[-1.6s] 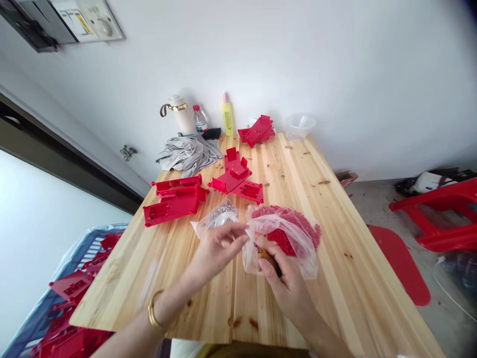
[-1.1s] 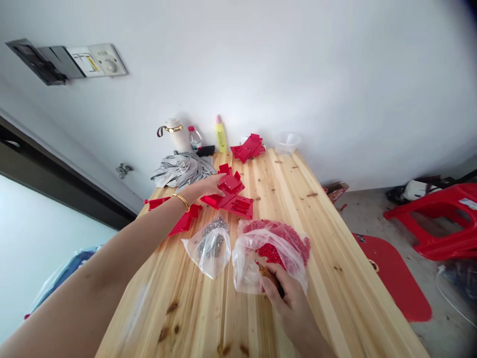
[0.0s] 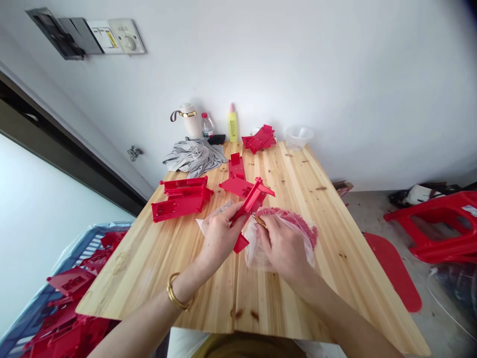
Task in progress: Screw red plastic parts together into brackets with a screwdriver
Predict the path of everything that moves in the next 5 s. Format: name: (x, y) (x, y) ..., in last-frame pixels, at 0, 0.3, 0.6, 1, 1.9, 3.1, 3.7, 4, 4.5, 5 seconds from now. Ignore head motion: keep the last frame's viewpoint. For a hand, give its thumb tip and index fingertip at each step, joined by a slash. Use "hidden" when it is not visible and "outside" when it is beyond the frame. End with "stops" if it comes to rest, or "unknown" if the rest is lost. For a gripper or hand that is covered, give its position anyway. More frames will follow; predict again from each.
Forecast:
amber-handled screwdriver: (261, 223) (257, 217) (256, 218) (231, 246) (282, 261) (280, 261) (277, 263) (274, 254) (266, 254) (248, 245)
red plastic bracket: (250, 207) (250, 208) (249, 209) (205, 200) (186, 179) stops
right hand: (261, 224)/(257, 223) (266, 226)/(261, 224) (261, 223)/(257, 225) (227, 238)/(228, 248) (279, 262)/(275, 272) (275, 261)/(269, 257) (273, 264)/(267, 259) (270, 255)/(265, 255) (260, 254)/(257, 257) (243, 245)/(242, 249)

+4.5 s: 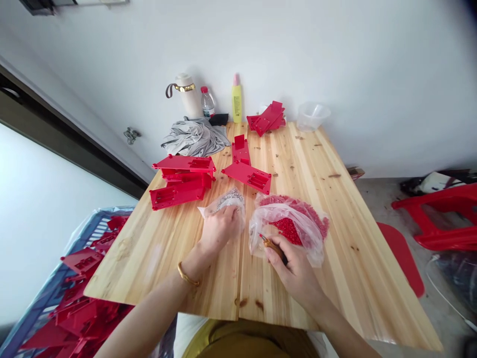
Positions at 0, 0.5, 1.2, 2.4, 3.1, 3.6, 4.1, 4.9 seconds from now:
amber-handled screwdriver: (274, 248) (254, 237) (261, 228) (280, 210) (277, 208) (269, 208) (269, 211) (234, 242)
red plastic bracket: (247, 177) (247, 177) (247, 177) (263, 191) (263, 197) (259, 200) (253, 200) (205, 168)
left hand: (233, 213)/(234, 215) (239, 220)/(238, 223) (235, 217)/(238, 218) (252, 199)/(260, 192) (254, 206)/(261, 203) (249, 212)/(257, 209) (245, 211)/(252, 212) (193, 182)/(203, 170)
right hand: (267, 247)/(264, 250) (249, 237)/(247, 240) (254, 229)/(250, 230) (275, 210)/(269, 208) (281, 212)/(276, 209) (273, 216)/(272, 217) (264, 213)/(262, 217) (227, 230)/(232, 243)

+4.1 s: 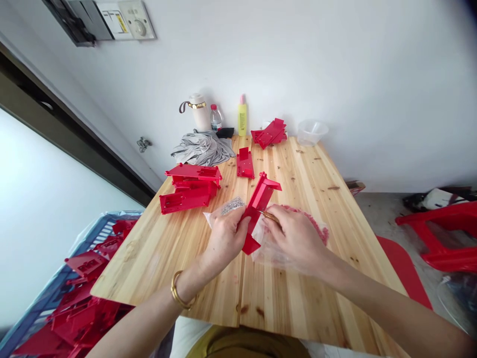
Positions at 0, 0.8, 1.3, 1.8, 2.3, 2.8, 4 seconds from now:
amber-handled screwdriver: (271, 218) (238, 244) (256, 254) (312, 249) (311, 255) (293, 263) (279, 255)
red plastic bracket: (256, 207) (214, 177) (187, 194) stops
left hand: (249, 217)/(255, 219) (203, 188)/(212, 178) (177, 205)/(191, 191) (267, 235)/(273, 235) (274, 232)/(276, 233) (273, 248)/(275, 248) (238, 224)/(239, 228)
right hand: (266, 219)/(265, 223) (233, 233)/(237, 246) (250, 255)/(254, 272) (309, 241)/(304, 247) (308, 254)/(301, 260) (286, 264)/(282, 265) (272, 254)/(269, 261)

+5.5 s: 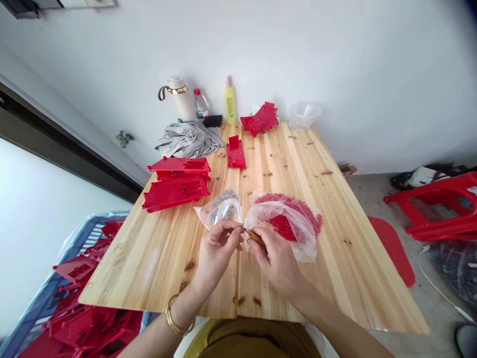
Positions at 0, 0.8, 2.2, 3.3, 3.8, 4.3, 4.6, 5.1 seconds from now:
amber-handled screwdriver: (256, 238) (258, 239) (262, 244) (261, 246) (262, 246) (277, 239) (285, 240) (270, 250)
left hand: (240, 230)/(242, 228) (246, 230)/(249, 228) (249, 233)/(251, 233) (243, 235)/(246, 234) (243, 234)/(247, 238) (251, 226)/(254, 228) (229, 221)/(233, 222) (267, 235)/(270, 238)
right hand: (253, 241)/(250, 238) (255, 240)/(253, 238) (258, 245)/(255, 241) (259, 246)/(256, 242) (259, 248)/(254, 242) (271, 240)/(267, 232) (278, 240)/(274, 239) (268, 244)/(263, 251)

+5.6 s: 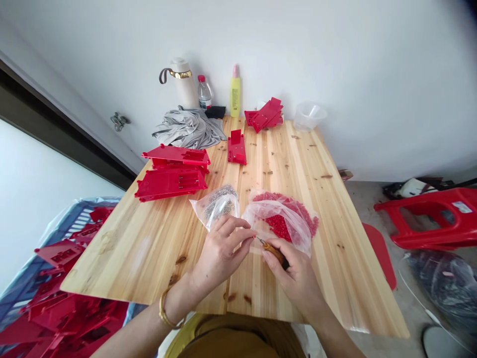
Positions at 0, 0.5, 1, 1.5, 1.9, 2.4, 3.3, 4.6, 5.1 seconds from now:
amber-handled screwdriver: (274, 252) (275, 253) (270, 245) (265, 243) (263, 240) (251, 236) (259, 230) (250, 236) (278, 232)
left hand: (248, 237)/(256, 235) (250, 240)/(259, 238) (228, 211)/(225, 215) (228, 209)/(227, 212) (228, 206)/(228, 210) (232, 215)/(235, 218) (220, 220)/(221, 222) (235, 224)/(235, 227) (245, 146)/(238, 138)
right hand: (267, 252)/(261, 249) (268, 254)/(263, 248) (263, 246)/(258, 249) (257, 242)/(253, 246) (255, 240)/(251, 242) (246, 234)/(243, 234) (252, 231)/(250, 228) (245, 237)/(242, 237) (273, 233)/(265, 226)

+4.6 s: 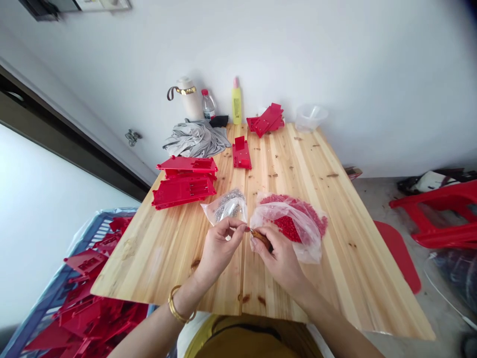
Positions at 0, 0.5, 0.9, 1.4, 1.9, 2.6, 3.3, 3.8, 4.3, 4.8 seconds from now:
amber-handled screwdriver: (260, 237) (287, 232) (298, 230) (292, 204) (278, 210) (265, 212) (253, 212) (253, 257) (312, 244) (316, 248)
red plastic bracket: (241, 154) (244, 150) (251, 157) (263, 171) (262, 190) (248, 195) (244, 199) (160, 227) (170, 215) (170, 215)
left hand: (245, 225)/(245, 229) (250, 152)/(243, 145) unknown
right hand: (255, 238)/(252, 238) (281, 233)/(273, 227) (294, 232)/(284, 230) (289, 206)/(281, 196) (279, 212)/(271, 203) (268, 218)/(263, 213) (250, 218)/(253, 230) (249, 261)/(254, 277) (310, 246)/(298, 247) (315, 252)/(301, 249)

